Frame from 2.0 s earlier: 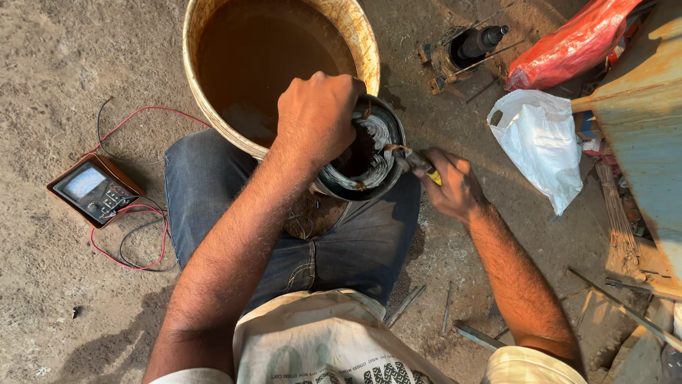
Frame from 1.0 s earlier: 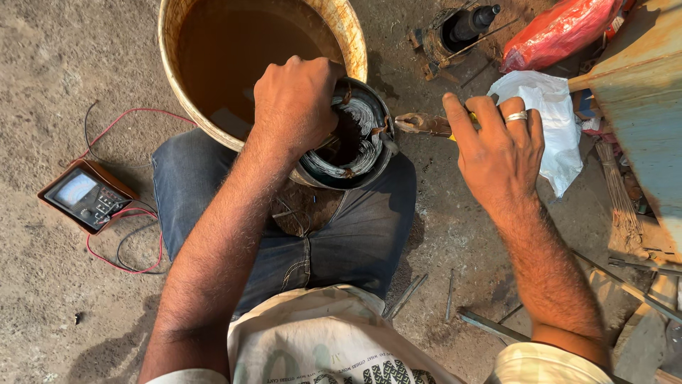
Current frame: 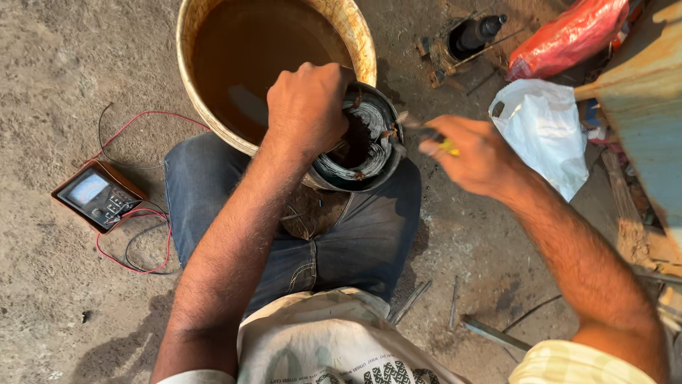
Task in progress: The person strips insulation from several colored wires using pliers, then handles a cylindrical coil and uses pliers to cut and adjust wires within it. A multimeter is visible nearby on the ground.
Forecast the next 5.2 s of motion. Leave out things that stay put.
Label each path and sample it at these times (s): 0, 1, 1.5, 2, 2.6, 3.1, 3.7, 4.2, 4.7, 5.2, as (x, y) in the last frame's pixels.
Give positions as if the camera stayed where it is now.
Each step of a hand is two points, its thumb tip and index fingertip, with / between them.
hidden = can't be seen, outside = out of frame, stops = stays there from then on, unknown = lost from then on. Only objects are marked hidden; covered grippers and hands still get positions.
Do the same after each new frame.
pliers with yellow and red handles: (439, 141) (436, 153) (445, 134) (440, 149) (450, 133) (450, 125) (444, 125) (455, 122) (456, 128) (432, 165)
right hand: (420, 150)/(425, 136) (431, 159)/(428, 150) (468, 127)/(450, 98) (429, 162)/(434, 153) (464, 126)/(451, 100) (468, 114)/(455, 86) (464, 125)/(442, 104) (477, 112)/(461, 88) (473, 111)/(473, 105) (413, 173)/(427, 171)

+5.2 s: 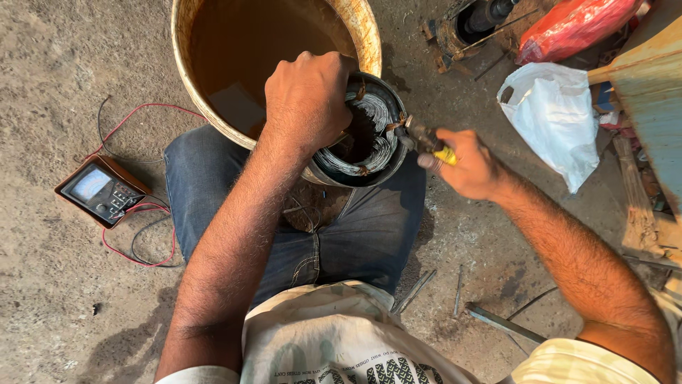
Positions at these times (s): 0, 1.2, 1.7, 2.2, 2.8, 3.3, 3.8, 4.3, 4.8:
pliers with yellow and red handles: (439, 149) (431, 144) (463, 116) (454, 132) (420, 149) (451, 136) (445, 126) (445, 131) (437, 139)
cylindrical motor housing with wire coil: (356, 131) (349, 131) (349, 136) stops
right hand: (420, 158)/(434, 156) (404, 154)/(413, 165) (474, 114)/(462, 93) (470, 122)/(453, 96) (437, 140)/(432, 112) (470, 145)/(458, 111) (463, 129)/(455, 94) (470, 131)/(471, 115) (427, 146)/(440, 138)

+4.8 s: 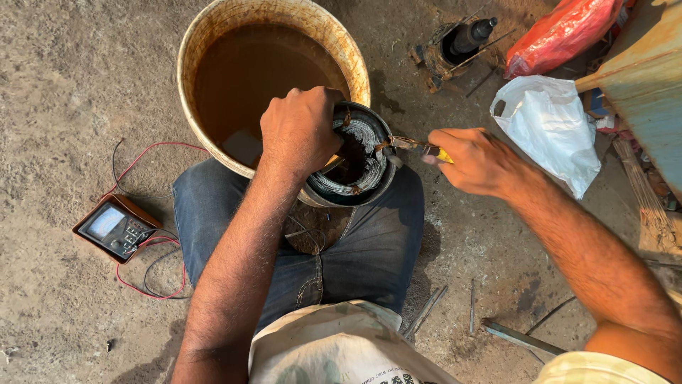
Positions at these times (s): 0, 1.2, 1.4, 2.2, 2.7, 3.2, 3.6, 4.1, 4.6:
pliers with yellow and red handles: (435, 151) (439, 146) (442, 144) (435, 152) (408, 133) (466, 118) (448, 128) (434, 159) (424, 159)
right hand: (425, 159)/(438, 150) (454, 143)/(446, 114) (459, 142)/(454, 109) (452, 151)/(452, 144) (431, 125)/(440, 126) (489, 107)/(478, 83) (468, 126)/(464, 105) (409, 167)/(422, 167) (401, 161)/(404, 156)

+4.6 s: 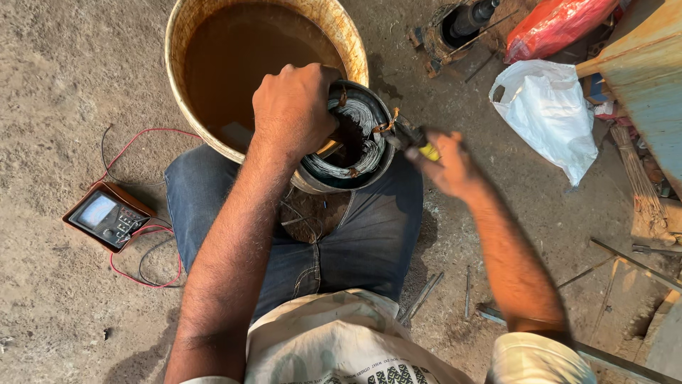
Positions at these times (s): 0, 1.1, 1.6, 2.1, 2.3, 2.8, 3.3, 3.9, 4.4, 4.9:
pliers with yellow and red handles: (422, 145) (423, 182) (435, 94) (424, 112) (442, 91) (423, 93) (427, 84) (440, 82) (435, 78) (407, 102)
cylindrical motor housing with wire coil: (344, 138) (352, 133) (359, 129) (362, 127) (363, 127) (364, 125) (364, 125) (367, 126) stops
left hand: (320, 116)/(332, 85) (329, 109)/(336, 78) (337, 104)/(345, 74) (342, 102)/(348, 75) (342, 99)/(348, 78) (340, 98)/(345, 79) (340, 96)/(349, 71) (344, 93)/(351, 75) (343, 95)/(352, 74) (350, 94)/(354, 75)
right hand: (399, 147)/(402, 142) (440, 155)/(428, 152) (450, 87)/(411, 52) (451, 97)/(435, 86) (467, 75)/(441, 60) (444, 66)/(439, 49) (456, 60)/(438, 43) (470, 66)/(457, 62) (469, 57)/(444, 46) (434, 70)/(430, 47)

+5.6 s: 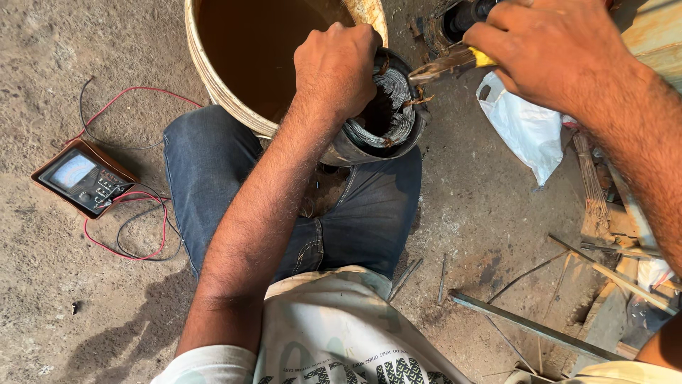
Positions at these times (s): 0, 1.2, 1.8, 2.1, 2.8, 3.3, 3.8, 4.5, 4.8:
pliers with yellow and red handles: (469, 58) (432, 82) (467, 79) (478, 68) (440, 114) (432, 116) (441, 113) (390, 125) (410, 110)
cylindrical motor housing with wire coil: (374, 109) (375, 106) (373, 106) (370, 107) (356, 117) (350, 118) stops
left hand: (357, 72)/(366, 51) (361, 68)/(369, 47) (357, 70)/(368, 45) (350, 75)/(361, 50) (374, 116)/(360, 67) (371, 108)/(372, 56) (371, 110)/(367, 55) (376, 110)/(365, 55) (375, 103)/(368, 56)
right hand: (499, 59)/(486, 43) (472, 57)/(466, 37) (487, 78)/(483, 62) (459, 95)/(470, 67) (393, 145)/(419, 118) (388, 146)/(414, 120) (403, 119)/(420, 115) (387, 135)/(396, 112) (391, 117)/(404, 102)

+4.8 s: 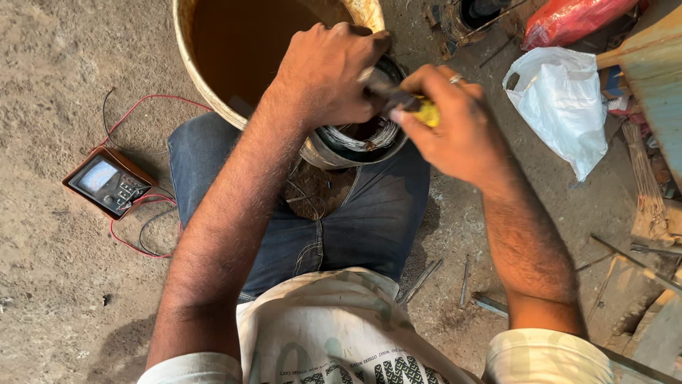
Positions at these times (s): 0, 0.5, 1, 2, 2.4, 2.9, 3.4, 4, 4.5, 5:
pliers with yellow and red handles: (413, 106) (489, 79) (489, 58) (423, 79) (427, 81) (469, 69) (481, 72) (416, 120) (438, 135) (445, 89)
cylindrical motor housing with wire coil: (356, 112) (361, 111) (366, 111) (390, 109) (395, 107) (395, 106) (383, 103) (358, 106) (351, 109) (347, 103)
left hand: (381, 99)/(372, 50) (411, 100)/(372, 38) (391, 101)/(377, 31) (411, 98)/(411, 29) (416, 91)/(414, 28) (415, 62)/(419, 15) (404, 50)/(407, 10) (391, 91)/(389, 22) (369, 75)/(387, 27) (370, 74)/(386, 26)
right hand: (394, 113)/(407, 97) (457, 79)/(478, 66) (527, 45)/(510, 29) (455, 29)/(430, 0) (472, 56)/(460, 7) (525, 39)/(520, 32) (466, 96)/(458, 69) (376, 102)/(367, 99) (417, 126)/(412, 125) (463, 97)/(462, 57)

